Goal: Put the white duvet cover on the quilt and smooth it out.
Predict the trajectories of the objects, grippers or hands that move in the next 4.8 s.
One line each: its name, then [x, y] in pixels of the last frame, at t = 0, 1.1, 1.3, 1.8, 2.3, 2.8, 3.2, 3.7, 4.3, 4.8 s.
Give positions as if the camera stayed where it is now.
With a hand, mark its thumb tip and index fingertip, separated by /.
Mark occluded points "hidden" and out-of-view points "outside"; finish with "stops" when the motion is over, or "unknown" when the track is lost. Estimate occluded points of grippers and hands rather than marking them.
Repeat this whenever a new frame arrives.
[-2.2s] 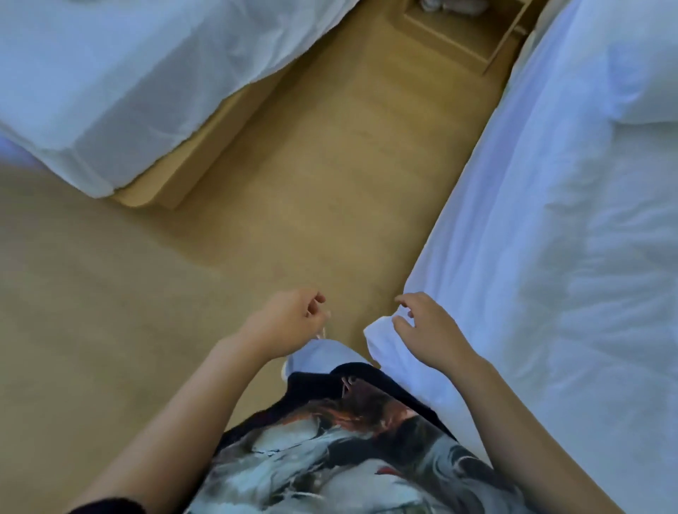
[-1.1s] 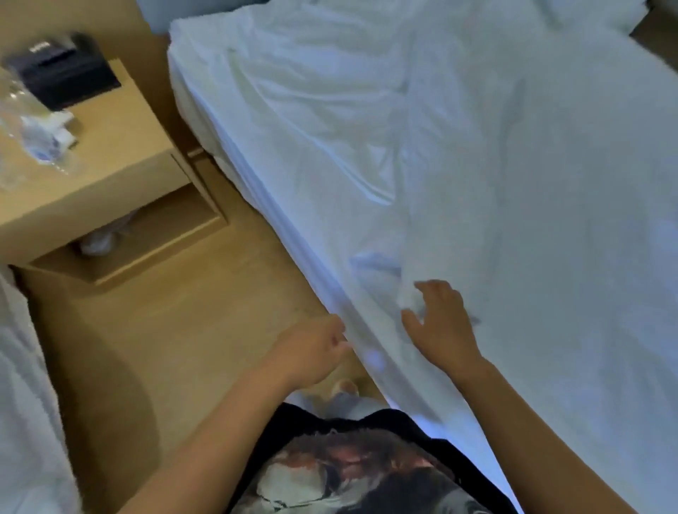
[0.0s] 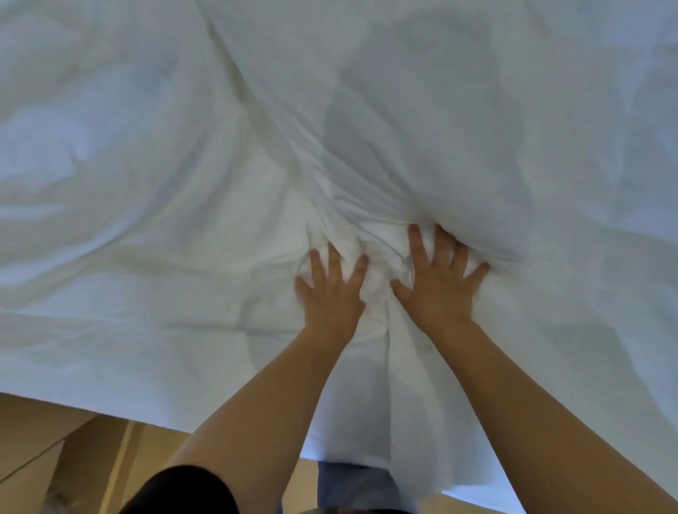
white duvet cover: [148, 180] [51, 85] [101, 69] [167, 105] [139, 72] outside outside outside outside outside
left hand: [362, 303]/[358, 253] outside [45, 100]/[65, 105] [67, 126]/[52, 69] outside/[14, 47] outside outside outside outside outside
right hand: [388, 274]/[419, 221] outside outside [219, 167]/[232, 175] [27, 27]/[76, 35] outside outside outside outside outside

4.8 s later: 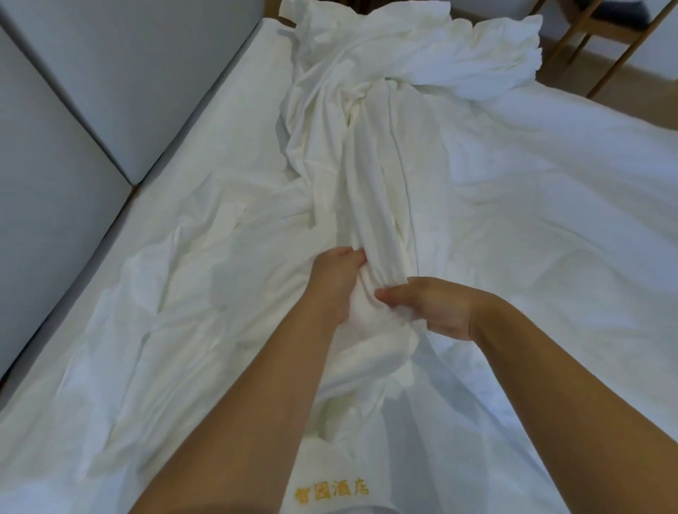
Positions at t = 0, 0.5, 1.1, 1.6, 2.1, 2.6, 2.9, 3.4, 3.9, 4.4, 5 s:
white duvet cover: [339, 223] [413, 225] [465, 228] [460, 246] [477, 264] [510, 286] [475, 293] [501, 299] [478, 303] [487, 314] [507, 330]
left hand: [368, 253]/[375, 260] [385, 228]/[387, 257] [450, 235]/[431, 268] [461, 302]/[478, 292] [467, 303]/[423, 317] [542, 335]/[541, 373] [457, 389]/[479, 394] [520, 330]/[539, 398] [471, 398]/[486, 408] [470, 346]/[442, 350] [482, 358]/[494, 396]
right hand: [368, 293]/[362, 301] [451, 303]/[444, 293] [483, 253]/[463, 253] [529, 345]/[458, 339] [525, 371]/[522, 379] [510, 428]/[469, 390] [531, 448]/[469, 420] [481, 449]/[455, 400] [529, 436]/[471, 414] [527, 424]/[503, 415] [550, 476]/[500, 420]

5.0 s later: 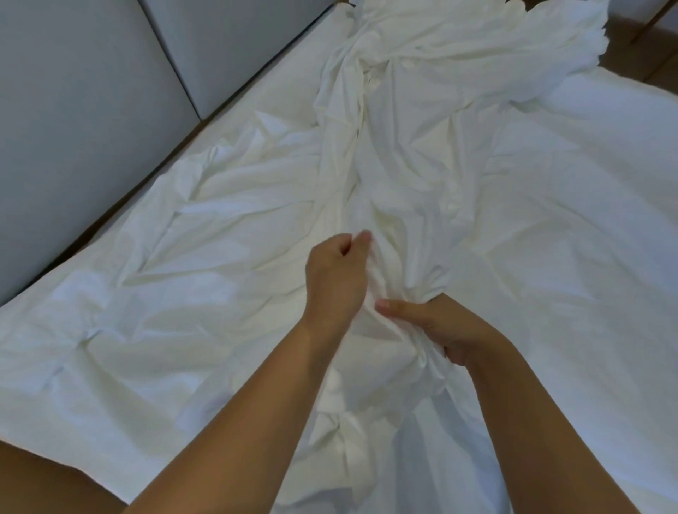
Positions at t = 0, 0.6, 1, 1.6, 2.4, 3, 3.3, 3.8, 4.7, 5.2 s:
white duvet cover: [381, 207] [393, 209] [391, 208] [388, 209] [399, 201] [388, 208] [393, 200] [403, 221] [431, 208] [414, 225]
left hand: [366, 232]/[369, 263] [365, 287]/[375, 299] [370, 266]/[361, 298] [409, 258]/[402, 296] [407, 240]/[412, 265] [369, 252]/[387, 253] [373, 234]/[372, 265] [391, 257]/[383, 303] [442, 227]/[405, 272] [395, 278]/[385, 313]
right hand: [375, 304]/[370, 281] [377, 317]/[371, 289] [382, 279]/[384, 265] [360, 286]/[358, 294] [377, 288]/[363, 286] [359, 318]/[356, 310] [373, 295]/[367, 267] [414, 299]/[392, 282] [413, 320]/[402, 277] [393, 319]/[376, 301]

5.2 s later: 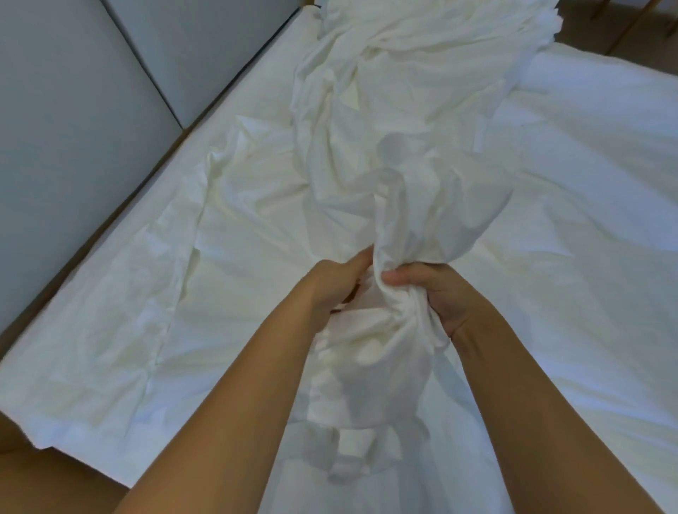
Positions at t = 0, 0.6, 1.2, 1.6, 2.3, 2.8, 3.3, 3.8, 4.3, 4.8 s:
white duvet cover: [392, 196] [389, 191] [396, 148] [392, 191] [378, 194] [379, 174] [382, 206] [385, 213] [358, 248] [306, 269]
left hand: [381, 248]/[376, 284] [373, 206]/[350, 244] [405, 161]/[380, 202] [364, 199]/[369, 223] [354, 219]/[348, 242] [395, 214]/[397, 230] [348, 225]/[346, 245] [352, 248]/[328, 283] [317, 319]/[263, 277] [180, 309]/[179, 301]
right hand: [381, 281]/[364, 268] [382, 264]/[363, 245] [357, 270]/[355, 258] [369, 262]/[356, 241] [368, 269]/[357, 248] [356, 288]/[344, 270] [353, 292]/[345, 270] [377, 278]/[356, 265] [344, 313]/[346, 290] [319, 321]/[326, 305]

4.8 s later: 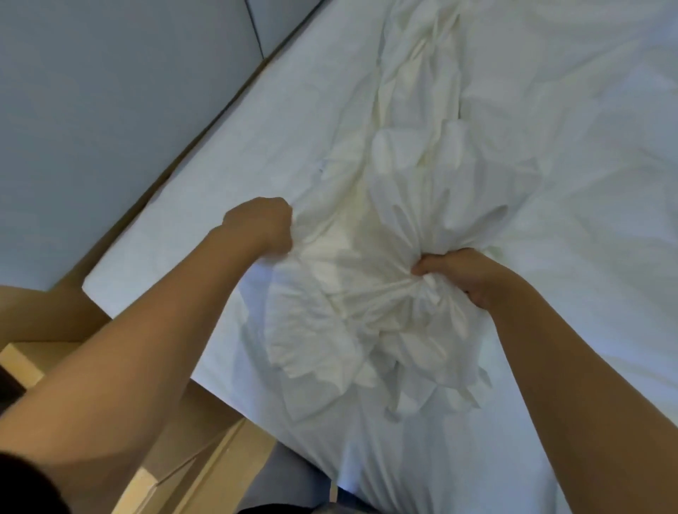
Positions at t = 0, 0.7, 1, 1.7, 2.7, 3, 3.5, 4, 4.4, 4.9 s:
white duvet cover: [403, 217] [392, 198] [387, 197] [387, 189] [398, 192] [414, 189] [401, 185] [391, 187] [394, 186] [404, 184]
left hand: [275, 239]/[276, 231] [368, 222]/[381, 221] [379, 228]/[379, 247] [361, 195]/[354, 197] [379, 176]/[372, 192] [404, 167]/[398, 189] [384, 188]/[391, 195] [378, 210]/[365, 237] [386, 201]/[379, 218] [398, 176]/[412, 178]
right hand: [407, 271]/[416, 256] [370, 247]/[370, 236] [378, 235]/[373, 232] [383, 226]/[373, 215] [378, 236]/[368, 223] [396, 229]/[386, 211] [372, 226]/[365, 212] [385, 224]/[376, 210] [382, 230]/[376, 214] [391, 222]/[380, 205]

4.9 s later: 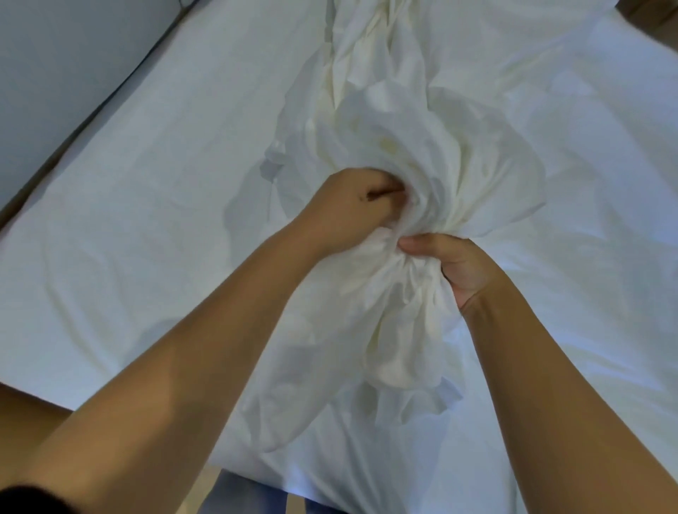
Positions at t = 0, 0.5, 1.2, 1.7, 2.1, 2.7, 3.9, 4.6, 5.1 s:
white duvet cover: [408, 201] [385, 206] [378, 211] [381, 211] [381, 218] [370, 230] [383, 204] [375, 201] [382, 203]
left hand: [399, 191]/[411, 192] [352, 190]/[356, 178] [369, 224]/[370, 224] [363, 240]/[367, 228] [343, 234]/[334, 231] [301, 293]/[298, 289] [386, 188]/[398, 187] [360, 169]/[365, 195] [374, 180]/[386, 182]
right hand: [397, 247]/[382, 227] [390, 263]/[367, 246] [369, 258]/[355, 240] [376, 251]/[357, 237] [381, 254]/[368, 230] [369, 263]/[356, 245] [362, 243]/[348, 229] [354, 239]/[341, 223] [377, 243]/[364, 230]

